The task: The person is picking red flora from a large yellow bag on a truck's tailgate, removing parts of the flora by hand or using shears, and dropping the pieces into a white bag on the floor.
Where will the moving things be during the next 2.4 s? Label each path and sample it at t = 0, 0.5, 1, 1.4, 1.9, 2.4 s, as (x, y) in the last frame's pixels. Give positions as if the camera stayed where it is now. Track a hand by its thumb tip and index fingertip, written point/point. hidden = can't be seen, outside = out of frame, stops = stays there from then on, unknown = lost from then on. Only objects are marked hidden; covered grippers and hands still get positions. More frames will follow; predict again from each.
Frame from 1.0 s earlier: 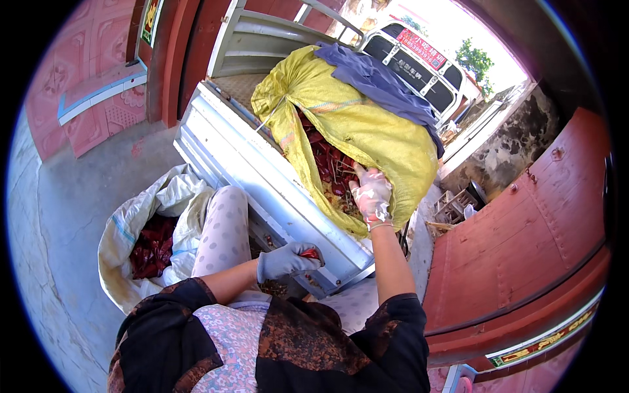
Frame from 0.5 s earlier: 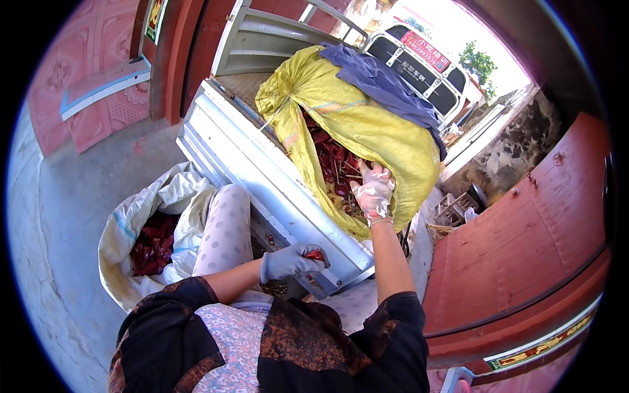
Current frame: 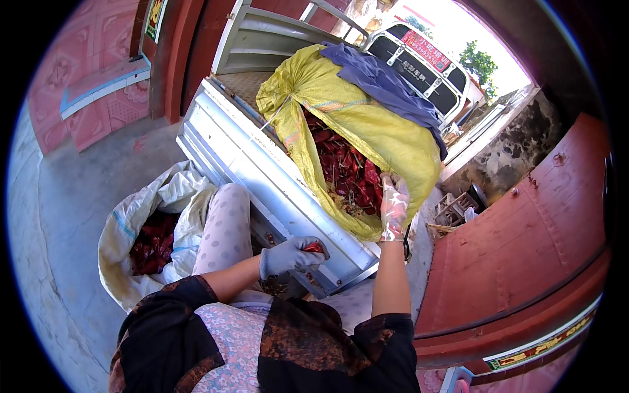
small red chili pepper: (313, 248) (318, 230) (308, 221) (304, 227) (300, 232) (299, 233)
bunch of red chili peppers with stems: hidden (386, 195) (342, 252) (324, 258) (311, 262) (312, 263)
left hand: (321, 260)/(323, 260) (328, 241)/(329, 240) (324, 235)/(325, 219) (318, 242)/(319, 234) (314, 244)/(316, 249) (313, 236)/(312, 246)
right hand: (385, 176)/(384, 176) (420, 203)/(418, 193) (354, 218)/(349, 220) (332, 222)/(327, 222) (318, 246)/(325, 234) (324, 235)/(321, 237)

